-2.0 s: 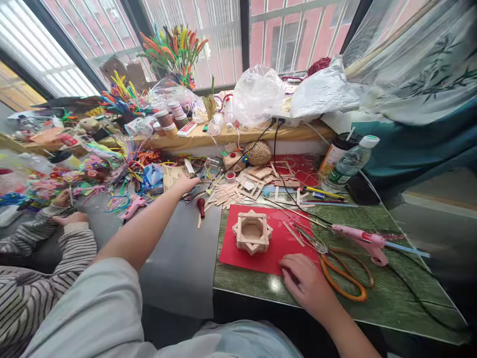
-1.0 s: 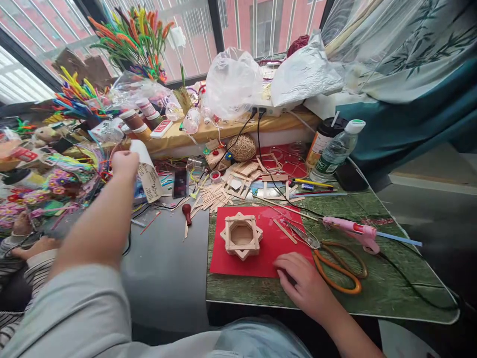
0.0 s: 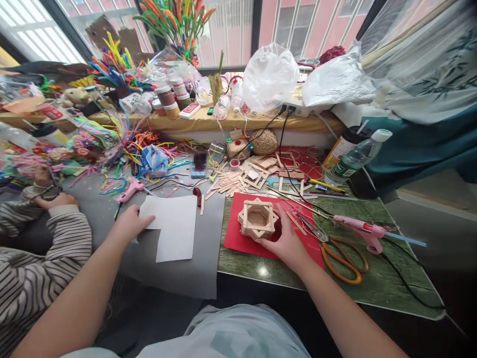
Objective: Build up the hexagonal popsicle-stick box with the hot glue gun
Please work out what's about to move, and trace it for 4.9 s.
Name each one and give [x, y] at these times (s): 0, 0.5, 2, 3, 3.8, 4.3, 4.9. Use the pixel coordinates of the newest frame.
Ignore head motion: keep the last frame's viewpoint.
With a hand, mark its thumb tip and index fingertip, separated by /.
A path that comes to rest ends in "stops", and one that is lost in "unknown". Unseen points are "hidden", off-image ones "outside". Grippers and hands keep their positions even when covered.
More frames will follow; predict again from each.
star-shaped popsicle-stick box: [258, 219] [260, 219] [263, 221] [261, 221] [269, 217] stops
notched white paper sheet: [173, 225] [193, 208] stops
tool with a dark red bulb handle: [198, 194] [198, 194] [215, 154] hidden hidden hidden hidden
loose popsicle stick: [202, 204] [202, 204] [202, 204] [219, 201] [210, 194] [206, 190] [206, 190]
left hand: [158, 217]/[145, 215] [170, 202]/[156, 189] [214, 147]/[216, 146] [213, 203]/[212, 204] [207, 193]/[201, 198] [253, 232]/[262, 191] [251, 227]/[262, 195]
right hand: [259, 238]/[277, 205] [258, 240]/[278, 203] [263, 240]/[279, 206] [261, 239]/[277, 206] [267, 235]/[288, 202] [270, 234]/[278, 195] [270, 232]/[273, 202]

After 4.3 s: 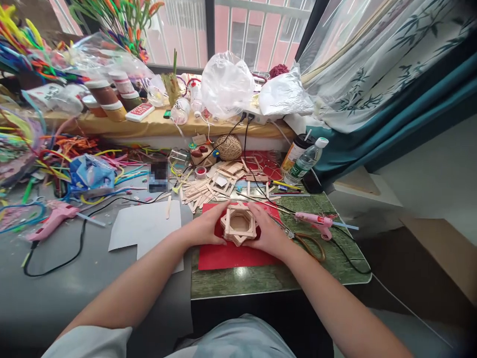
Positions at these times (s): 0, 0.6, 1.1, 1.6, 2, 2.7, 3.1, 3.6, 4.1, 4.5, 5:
star-shaped popsicle-stick box: [240, 225] [238, 226] [240, 224] [239, 227] [233, 230] [232, 227] [228, 228] [208, 200] [220, 206] [216, 200] [223, 208]
orange-handled scissors: [304, 244] [304, 244] [304, 244] [304, 244] [304, 244] [296, 240] [306, 243] [316, 247] stops
piece of twine: hidden hidden hidden hidden hidden [284, 218] [284, 218] [283, 222] [274, 226] [257, 236] [256, 222]
left hand: [227, 245]/[231, 200] [223, 240]/[232, 204] [227, 245]/[229, 199] [226, 248]/[231, 203] [219, 250]/[226, 205] [225, 240]/[228, 206] [222, 237]/[225, 205] [205, 210]/[214, 191] [218, 216]/[218, 192] [220, 217]/[199, 184] [223, 225]/[211, 189]
right hand: [243, 243]/[247, 203] [244, 241]/[243, 210] [243, 246]/[255, 203] [249, 242]/[257, 218] [252, 249]/[255, 226] [294, 251]/[300, 234] [303, 247]/[305, 237] [292, 227]/[288, 230] [291, 229]/[285, 225] [263, 244]/[251, 241] [276, 224]/[272, 226]

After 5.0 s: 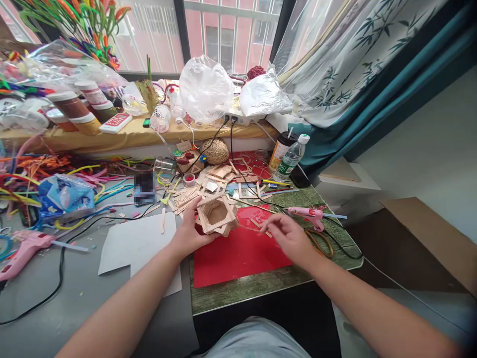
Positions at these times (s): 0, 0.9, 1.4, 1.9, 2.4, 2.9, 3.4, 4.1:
star-shaped popsicle-stick box: [216, 215] [230, 246] stops
piece of twine: [250, 227] [238, 222] [225, 224] [228, 225] [233, 225] stops
left hand: [217, 233]/[201, 198] [220, 235]/[225, 225] [215, 225]/[217, 227] [217, 225]/[216, 227] [215, 226]/[216, 227] [213, 227]/[216, 227] [213, 227]/[218, 228] [212, 234]/[218, 233]
right hand: [270, 225]/[267, 227] [253, 230]/[251, 230] [237, 228]/[234, 230] [249, 231]/[246, 231] [250, 231]/[248, 232] [251, 231]/[248, 230] [252, 232]/[250, 233] [250, 233]/[249, 236]

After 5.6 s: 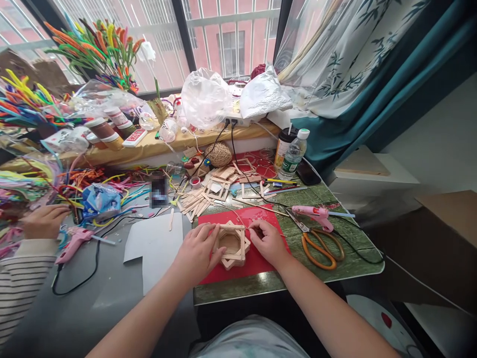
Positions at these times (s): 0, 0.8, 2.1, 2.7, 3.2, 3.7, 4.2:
star-shaped popsicle-stick box: [230, 245] [232, 244] [221, 243] [217, 241] [201, 223] [203, 223] [211, 233]
piece of twine: [240, 220] [239, 219] [246, 228] [243, 229] [233, 225] [235, 230] [238, 229]
left hand: [224, 247]/[223, 227] [240, 269]/[224, 227] [215, 262]/[210, 222] [207, 251]/[213, 223] [183, 231]/[198, 221] [186, 229]/[201, 221] [203, 246]/[198, 217]
right hand: [251, 231]/[249, 232] [249, 232]/[246, 233] [251, 236]/[247, 238] [246, 237]/[242, 237] [246, 241]/[236, 234] [243, 243]/[232, 237] [245, 236]/[240, 225]

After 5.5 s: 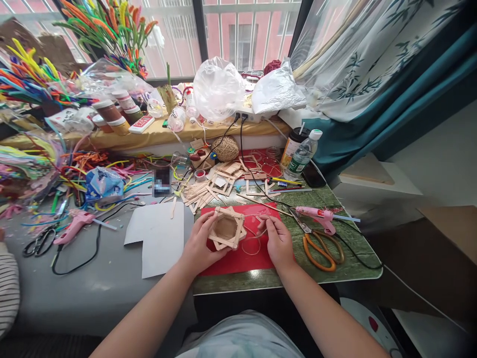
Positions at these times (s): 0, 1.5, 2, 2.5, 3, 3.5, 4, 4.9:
star-shaped popsicle-stick box: [227, 229] [238, 228] [248, 228] [246, 227] [245, 232] [236, 235] [232, 242] [231, 241]
piece of twine: [254, 242] [258, 242] [272, 218] [272, 218] [272, 218] [257, 253] [224, 211] [223, 210]
left hand: [228, 247]/[220, 215] [234, 244]/[247, 204] [245, 253]/[239, 202] [244, 255]/[240, 204] [233, 228]/[240, 215] [227, 221]/[236, 215] [226, 231]/[238, 218] [231, 215]/[236, 217]
right hand: [268, 221]/[259, 218] [273, 212]/[266, 214] [250, 258]/[255, 210] [248, 254]/[255, 211] [266, 235]/[251, 211] [267, 215]/[256, 213] [245, 232]/[235, 221] [245, 237]/[235, 221]

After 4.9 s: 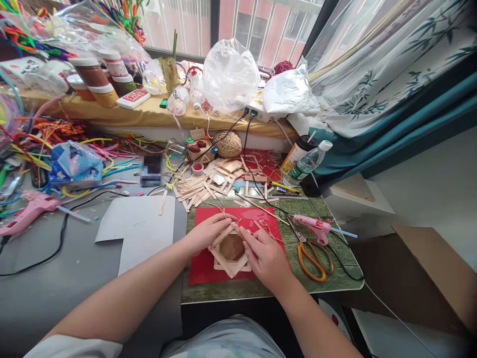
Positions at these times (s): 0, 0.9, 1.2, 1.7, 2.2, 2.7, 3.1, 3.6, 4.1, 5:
star-shaped popsicle-stick box: [231, 248] [231, 251] [233, 252] [234, 242] [243, 234] [248, 241] [249, 254] stops
piece of twine: [226, 213] [231, 223] [235, 222] [251, 221] [258, 216] [256, 218] [252, 226] [244, 237] [256, 229] [265, 236]
left hand: [233, 219]/[236, 221] [233, 220]/[231, 225] [238, 234]/[236, 226] [230, 227]/[233, 213] [231, 247]/[234, 224] [230, 255]/[246, 224] [227, 269]/[247, 237] [232, 269]/[238, 208] [225, 265]/[249, 232] [235, 272]/[248, 251]
right hand: [248, 244]/[238, 226] [249, 247]/[239, 232] [251, 247]/[243, 233] [270, 236]/[263, 230] unknown

